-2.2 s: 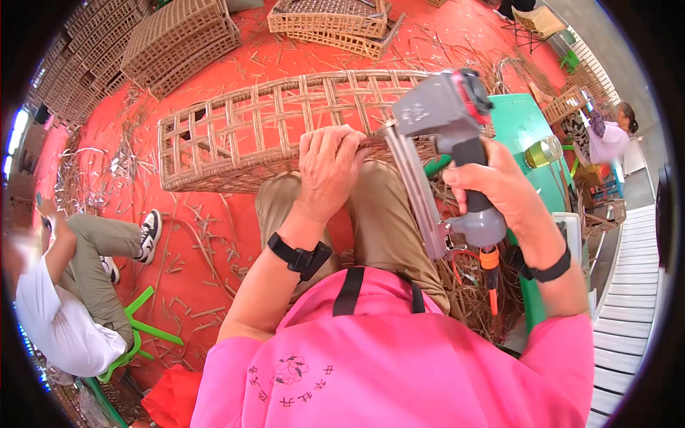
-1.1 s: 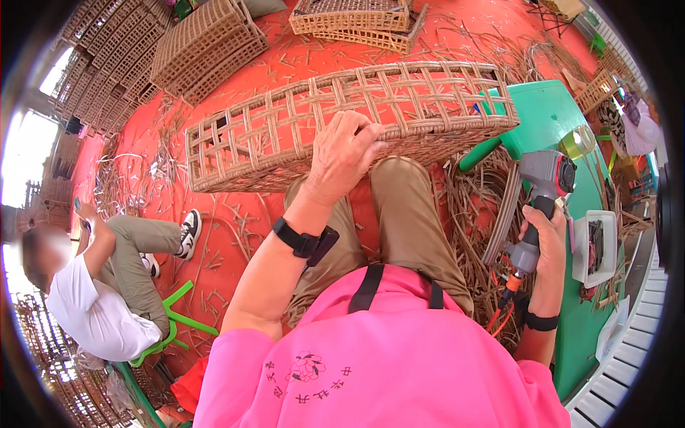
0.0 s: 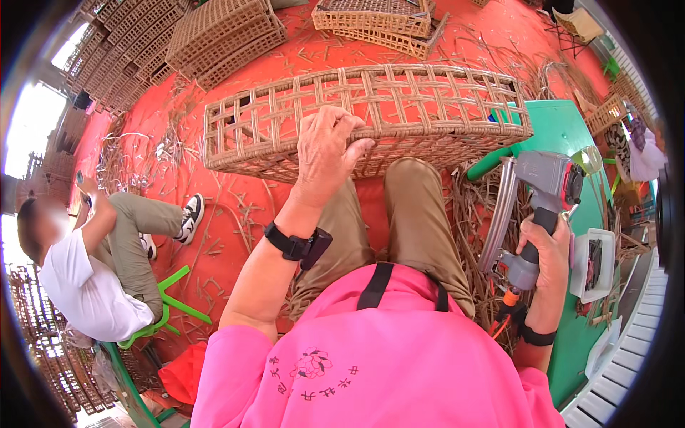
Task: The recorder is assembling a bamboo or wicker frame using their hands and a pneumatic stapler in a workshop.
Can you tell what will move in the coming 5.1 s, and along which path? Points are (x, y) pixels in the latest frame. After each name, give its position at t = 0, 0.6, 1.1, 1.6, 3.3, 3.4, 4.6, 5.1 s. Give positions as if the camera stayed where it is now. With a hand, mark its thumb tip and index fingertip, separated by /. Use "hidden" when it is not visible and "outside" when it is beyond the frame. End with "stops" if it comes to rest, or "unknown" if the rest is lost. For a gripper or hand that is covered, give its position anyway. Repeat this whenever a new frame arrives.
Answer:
woven wicker basket frame: (364, 120) (352, 120) (348, 121) (336, 125) (367, 120) (370, 120) (352, 120) (360, 118)
gray pneumatic stapler: (537, 209) (471, 167) (462, 161) (456, 155) (553, 192) (554, 186) (552, 159) (550, 162)
left hand: (370, 146)/(361, 124) (382, 141)/(386, 122) (370, 128)/(378, 126) (371, 129)/(379, 131) (364, 132)/(371, 114) (363, 133)/(371, 114) (388, 141)/(388, 105) (365, 143)/(375, 108)
right hand: (525, 223)/(534, 211) (460, 204)/(463, 177) (448, 196)/(455, 174) (443, 181)/(451, 166) (547, 196)/(548, 185) (548, 195)/(551, 181) (536, 159)/(548, 153) (497, 134)/(524, 114)

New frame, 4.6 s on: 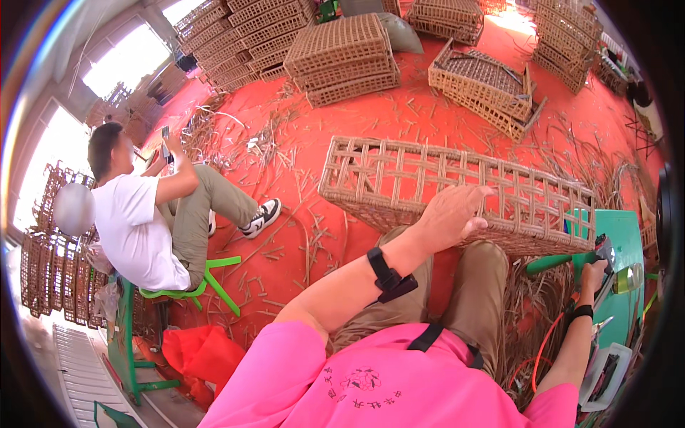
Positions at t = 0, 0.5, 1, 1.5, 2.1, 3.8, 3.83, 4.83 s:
woven wicker basket frame: (458, 195) (466, 196) (477, 199) (481, 188) (481, 192) (477, 189) (477, 188) (470, 162)
left hand: (481, 223)/(491, 192) (463, 218)/(481, 192) (457, 221)/(467, 204) (459, 220)/(470, 203) (462, 221)/(472, 207) (470, 226)/(477, 208) (470, 223)/(476, 206) (332, 135)/(338, 129)
right hand: (591, 265)/(602, 261) (566, 239)/(592, 226) (468, 229)/(484, 210) (460, 220)/(483, 195) (467, 224)/(482, 199) (473, 231)/(486, 202) (473, 228)/(487, 200) (473, 157)/(489, 131)

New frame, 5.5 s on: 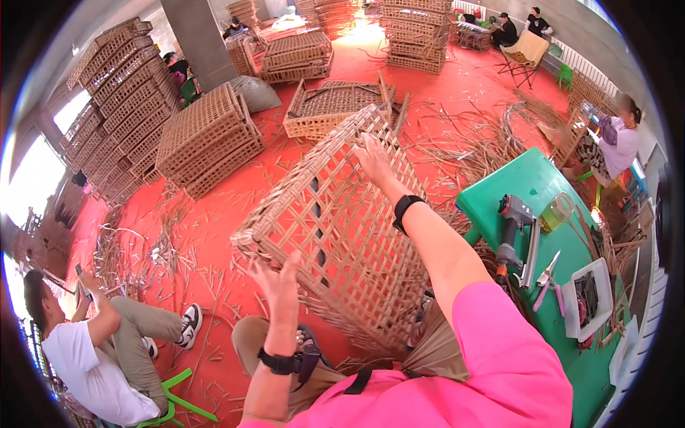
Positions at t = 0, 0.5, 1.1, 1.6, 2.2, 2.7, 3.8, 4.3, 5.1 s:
woven wicker basket frame: (342, 230) (358, 229) (368, 220) (357, 221) (356, 227) (353, 218) (343, 301) (341, 303) (333, 299)
left hand: (288, 253)/(258, 248) (304, 282)/(271, 268) (286, 257)/(272, 251) (269, 243)/(271, 243) (265, 256)/(266, 256) (269, 227)/(268, 229) (222, 321)/(220, 314) (227, 310)/(218, 302) (240, 264)/(243, 264)
right hand: (351, 151)/(359, 138) (312, 187)/(332, 164) (374, 281)/(369, 274) (419, 277)/(420, 286) (419, 300)/(422, 308) (429, 294)/(418, 300) (522, 110)/(531, 87) (441, 273)/(426, 266) (445, 292)/(442, 287)

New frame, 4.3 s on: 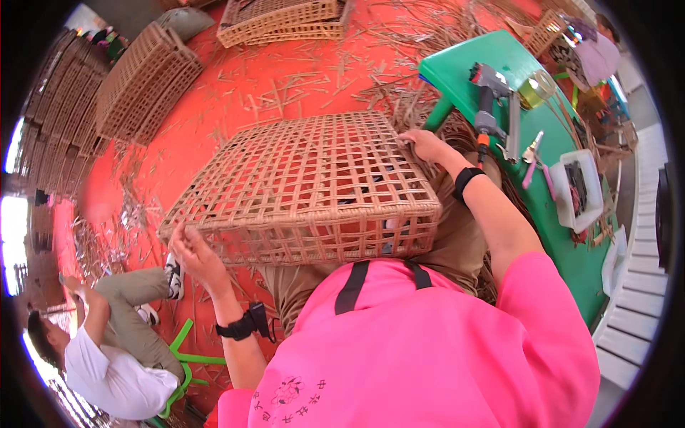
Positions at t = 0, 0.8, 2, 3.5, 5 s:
woven wicker basket frame: (310, 187) (304, 188) (291, 192) (277, 163) (190, 171)
left hand: (190, 228)/(182, 224) (203, 179)/(206, 179) (289, 231)/(269, 210) (297, 217)/(287, 194) (186, 241)/(175, 227)
right hand: (418, 145)/(400, 139) (426, 165)/(421, 159) (399, 210)/(401, 194) (282, 212)/(304, 159) (287, 154)/(280, 160)

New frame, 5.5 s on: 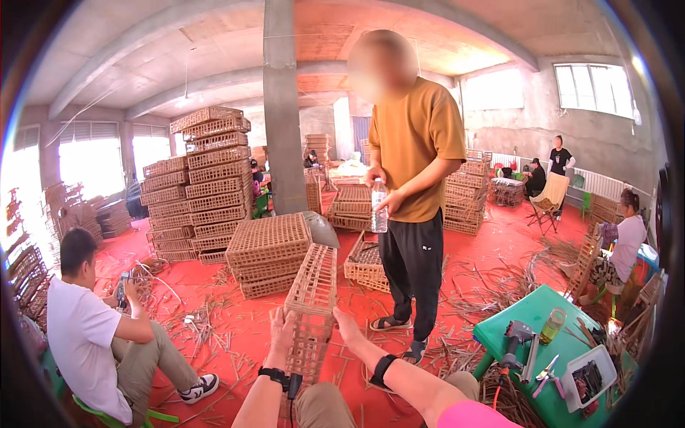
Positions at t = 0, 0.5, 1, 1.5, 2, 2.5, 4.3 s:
woven wicker basket frame: (310, 316) (327, 321) (346, 344) (339, 339) (352, 336) (345, 346) (348, 348)
left hand: (291, 314)/(286, 311) (349, 354)/(339, 344) (396, 392)/(386, 379) (404, 394)/(398, 374) (385, 376)/(379, 354) (355, 360)/(352, 345) (326, 324)/(324, 311)
right hand: (333, 309)/(327, 313) (373, 327)/(369, 332) (409, 345)/(403, 347) (429, 333)/(426, 334) (428, 343)/(427, 342) (412, 341)/(415, 343) (410, 341)/(416, 345)

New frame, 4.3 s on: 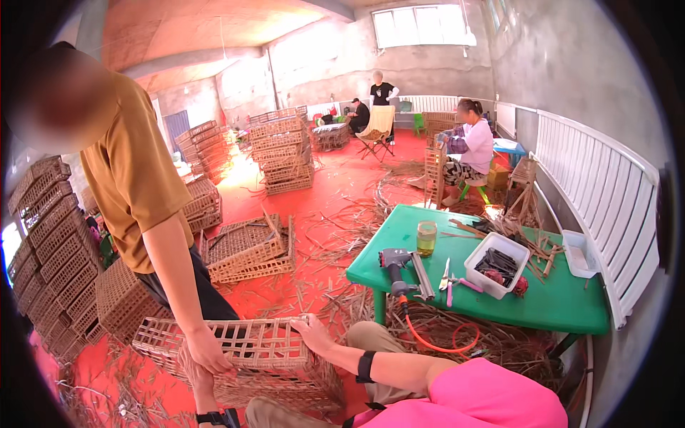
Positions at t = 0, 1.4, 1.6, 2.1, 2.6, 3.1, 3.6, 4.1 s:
woven wicker basket frame: (241, 358) (241, 353) (240, 353) (243, 352) (237, 352) (233, 355) (244, 360) (251, 345)
left hand: (205, 348)/(197, 336) outside outside outside (241, 409)/(238, 406) (198, 358)/(196, 344) (231, 366)/(222, 357) (264, 358)/(254, 349)
right hand: (291, 321)/(301, 320) (301, 296)/(303, 297) (299, 301)/(300, 302) (304, 302)/(307, 300) (299, 308)/(304, 302) (305, 304)/(304, 301) (301, 280)/(304, 280) (312, 268)/(316, 260)

